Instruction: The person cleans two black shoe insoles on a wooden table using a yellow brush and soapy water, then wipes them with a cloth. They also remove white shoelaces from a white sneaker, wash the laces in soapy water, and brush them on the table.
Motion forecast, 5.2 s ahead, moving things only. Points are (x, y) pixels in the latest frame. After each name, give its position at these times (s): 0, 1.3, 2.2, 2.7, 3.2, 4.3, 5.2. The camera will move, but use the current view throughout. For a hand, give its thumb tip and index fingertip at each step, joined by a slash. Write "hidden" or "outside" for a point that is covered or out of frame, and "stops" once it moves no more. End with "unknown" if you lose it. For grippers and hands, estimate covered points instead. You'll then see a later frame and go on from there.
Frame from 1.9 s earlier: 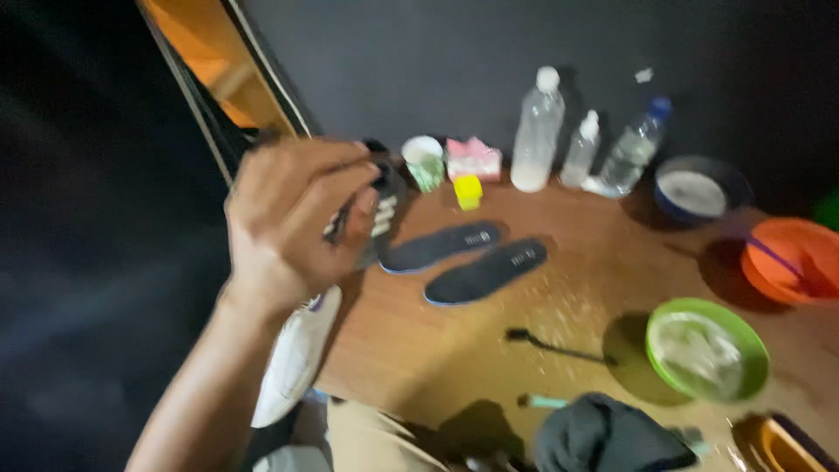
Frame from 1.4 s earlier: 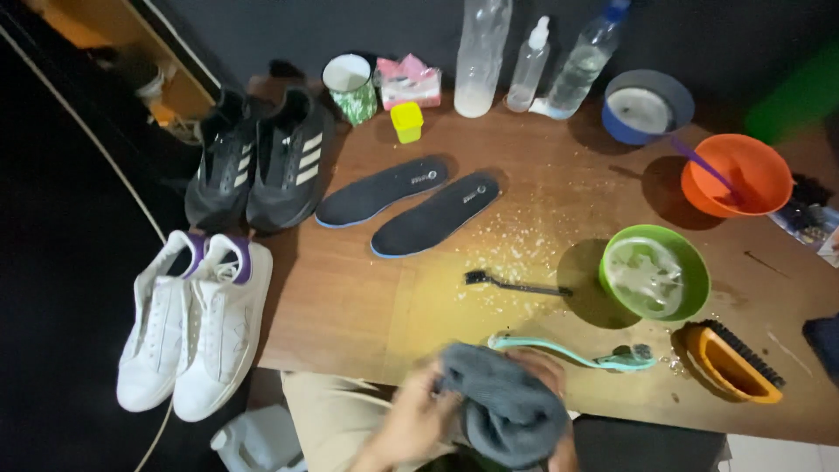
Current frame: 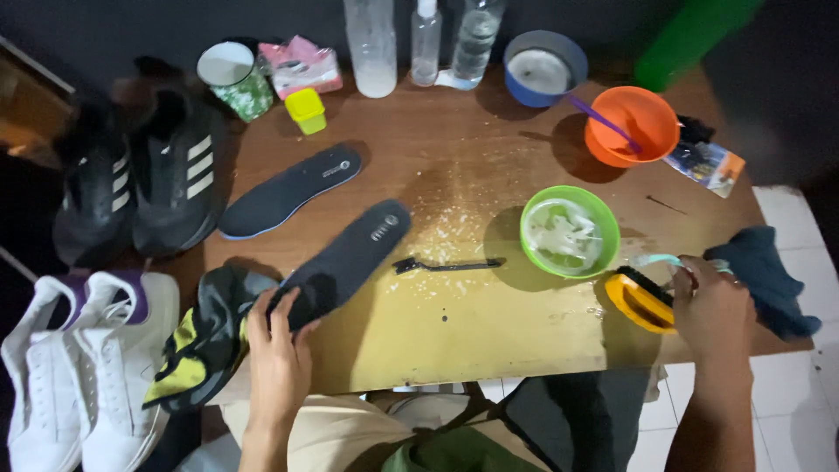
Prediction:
black insole with blue edge: (343, 266) (507, 305) (507, 305) (507, 305) (445, 288) (281, 279) (297, 281)
yellow scrub brush: (640, 300) (647, 295) (563, 223) (629, 156) (503, 253) (411, 230) (425, 258)
small black brush: (448, 265) (434, 173) (418, 183) stops
green plastic bowl: (569, 232) (569, 232) (558, 228) (565, 207) stops
left hand: (310, 324)/(298, 293) (413, 193)/(409, 174) (566, 270)/(527, 184) (559, 252)/(519, 177) (422, 352)/(411, 313) (396, 315)/(351, 270) (398, 316)/(354, 268)
right hand: (680, 276)/(677, 265) (622, 319)/(621, 307) (567, 201)/(566, 215) (653, 152)/(636, 166) (514, 269)/(514, 266) (402, 257)/(419, 244) (422, 280)/(436, 267)

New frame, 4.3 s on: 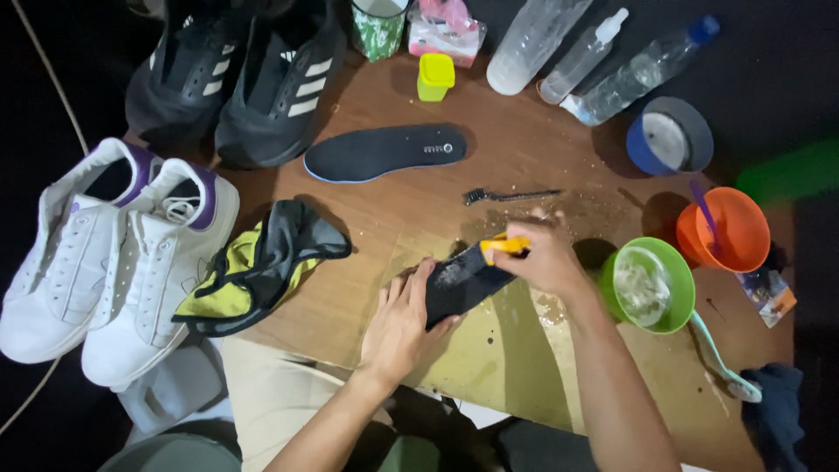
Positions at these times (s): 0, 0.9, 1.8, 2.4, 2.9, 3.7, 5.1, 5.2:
black insole with blue edge: (459, 282) (473, 290) (469, 299) (478, 286) (483, 295) (457, 305) (541, 305) (544, 284)
yellow scrub brush: (505, 248) (507, 280) (477, 263) (477, 301) (513, 274) (470, 278) (510, 256) (472, 302)
left hand: (452, 322)/(427, 261) (453, 324)/(430, 260) (451, 323)/(429, 259) (435, 329)/(437, 268) (436, 331)/(435, 299) (409, 342)/(422, 324) (419, 336)/(433, 324) (416, 336)/(433, 325)
right hand: (479, 269)/(502, 263) (491, 300)/(510, 293) (466, 279)/(487, 274) (470, 313)/(489, 307) (490, 293)/(500, 286) (454, 288)/(467, 285) (485, 284)/(502, 278) (470, 317)/(487, 307)

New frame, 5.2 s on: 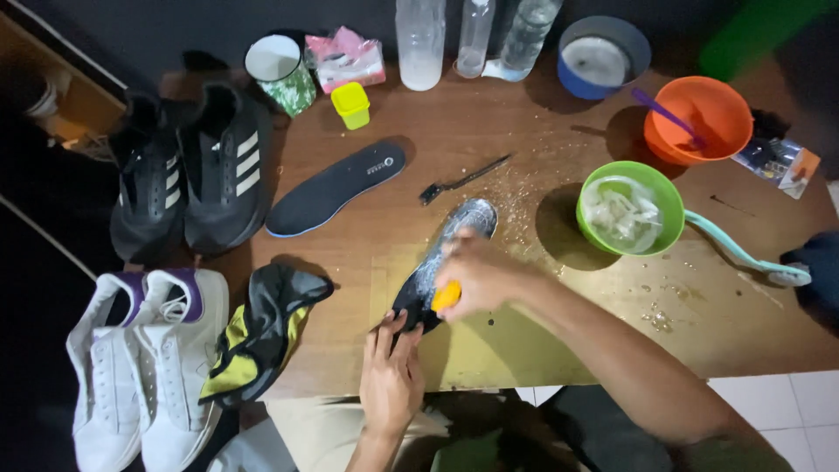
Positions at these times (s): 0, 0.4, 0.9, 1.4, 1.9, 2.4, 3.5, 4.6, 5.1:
black insole with blue edge: (435, 265) (431, 280) (435, 277) (435, 279) (424, 275) (443, 276) (471, 281) (409, 294) (396, 305)
yellow scrub brush: (447, 295) (453, 289) (467, 281) (455, 233) (438, 280) (528, 222) (639, 190) (452, 245) (403, 272)
left hand: (407, 345)/(421, 329) (408, 346)/(419, 328) (408, 348)/(419, 330) (406, 351)/(420, 329) (409, 348)/(420, 331) (414, 348)/(417, 332) (443, 311)/(426, 252) (418, 344)/(378, 316) (417, 347)/(376, 318)
right hand: (449, 309)/(464, 294) (452, 298)/(460, 283) (465, 302)/(475, 285) (445, 258)/(464, 252) (438, 304)/(452, 291) (523, 211)/(552, 242) (623, 194)/(636, 185) (456, 261)/(464, 253) (415, 276)/(423, 263)

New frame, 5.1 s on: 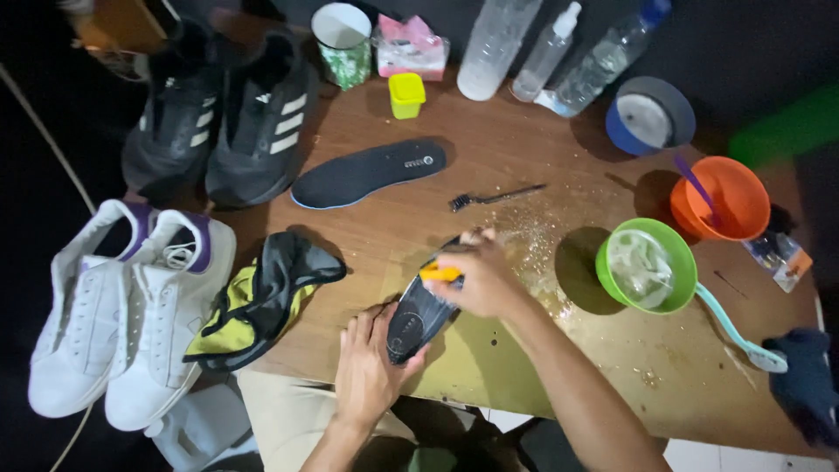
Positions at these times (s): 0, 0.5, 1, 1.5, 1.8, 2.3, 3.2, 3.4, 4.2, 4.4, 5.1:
black insole with blue edge: (425, 303) (435, 299) (443, 285) (428, 311) (439, 281) (446, 306) (446, 306) (446, 306) (447, 277) (425, 314) (436, 292)
grey and yellow cloth: (265, 298) (265, 298) (265, 298) (265, 298) (265, 298) (265, 298) (354, 459) (441, 451) (420, 322) (452, 283) (419, 359)
yellow scrub brush: (440, 273) (466, 262) (506, 246) (423, 290) (430, 315) (623, 351) (633, 355) stops
left hand: (425, 349)/(392, 310) (427, 346)/(396, 307) (427, 347)/(396, 307) (426, 349)/(395, 309) (424, 348)/(393, 310) (372, 315)/(340, 288) outside/(368, 373) (390, 442)/(401, 421) (396, 374)/(362, 318) (412, 368)/(366, 316) (386, 377)/(368, 317)
right hand: (439, 278)/(448, 267) (451, 277)/(459, 277) (484, 271)/(500, 274) (422, 293)/(428, 288) (429, 314)/(430, 304) (587, 354)/(596, 355) outside/(411, 420) (523, 462)/(503, 414) (407, 351)/(406, 335) (435, 316)/(441, 309) (418, 358)/(411, 366)

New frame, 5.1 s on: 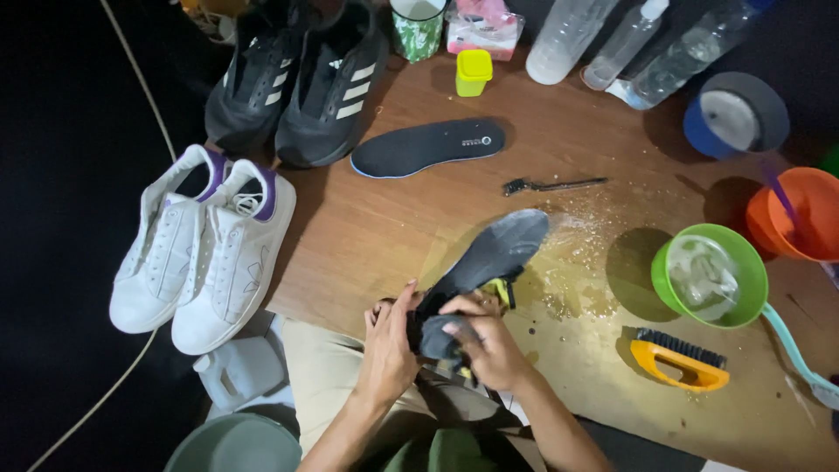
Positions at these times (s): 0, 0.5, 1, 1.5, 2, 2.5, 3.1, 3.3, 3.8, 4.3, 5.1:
black insole with blue edge: (482, 265) (421, 299) (412, 296) (427, 299) (391, 290) (353, 251) stops
black insole with blue edge: (427, 146) (427, 146) (427, 146) (427, 146) (427, 146) (427, 146) (437, 137) (360, 154) (445, 329) (501, 285) (493, 297)
grey and yellow cloth: (456, 330) (474, 320) (498, 229) (510, 229) (535, 234) (549, 336) (624, 301) (591, 195) (437, 137) stops
yellow scrub brush: (679, 361) (679, 361) (679, 361) (679, 361) (679, 361) (679, 361) (679, 361) (679, 361) (679, 361) (679, 361) (711, 332)
left hand: (421, 345)/(410, 284) (364, 357)/(359, 358) (374, 357)/(387, 398) (380, 366)/(388, 369) (351, 352)/(372, 388) (310, 290)/(294, 314) (381, 145)/(387, 128) (305, 183)/(285, 168) (459, 260)/(455, 255) (534, 328)/(509, 266) (498, 378)/(493, 339)
right hand: (457, 327)/(448, 336) (425, 324)/(442, 325) (470, 234)/(485, 228) (484, 242)/(488, 225) (523, 243)/(532, 243) (548, 346)/(547, 342) (653, 317)/(678, 291) (612, 211)/(650, 193) (578, 293)/(580, 258) (662, 396)/(666, 390) (739, 351)/(735, 354)

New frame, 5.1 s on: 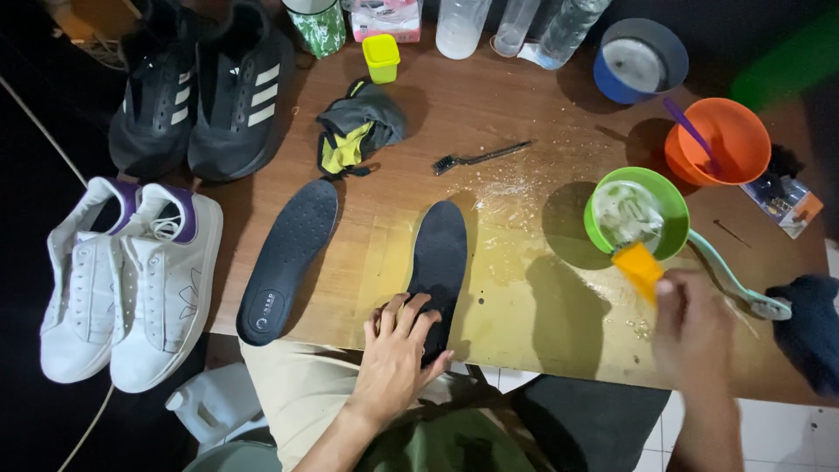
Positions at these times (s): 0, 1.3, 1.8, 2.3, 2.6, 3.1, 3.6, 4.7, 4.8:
black insole with blue edge: (437, 275) (407, 262) (416, 255) (423, 250) (424, 250) (418, 257) (414, 257) (427, 246) (429, 256)
yellow scrub brush: (641, 270) (577, 189) (437, 266) (405, 327) (402, 322) (404, 282) (411, 277) (407, 296) (388, 340)
left hand: (450, 352)/(439, 316) (409, 340)/(364, 298) (410, 333)/(361, 295) (409, 330)/(353, 289) (407, 333)/(352, 289) (410, 337)/(344, 288) (409, 334)/(342, 290) (403, 332)/(352, 295) (395, 338)/(356, 295)
right hand: (663, 282)/(663, 286) (589, 214)/(587, 210) (423, 292)/(446, 282) (398, 336)/(407, 325) (396, 332)/(401, 324) (386, 307)/(396, 297) (389, 305)/(406, 296) (393, 330)/(416, 317) (385, 344)/(406, 336)

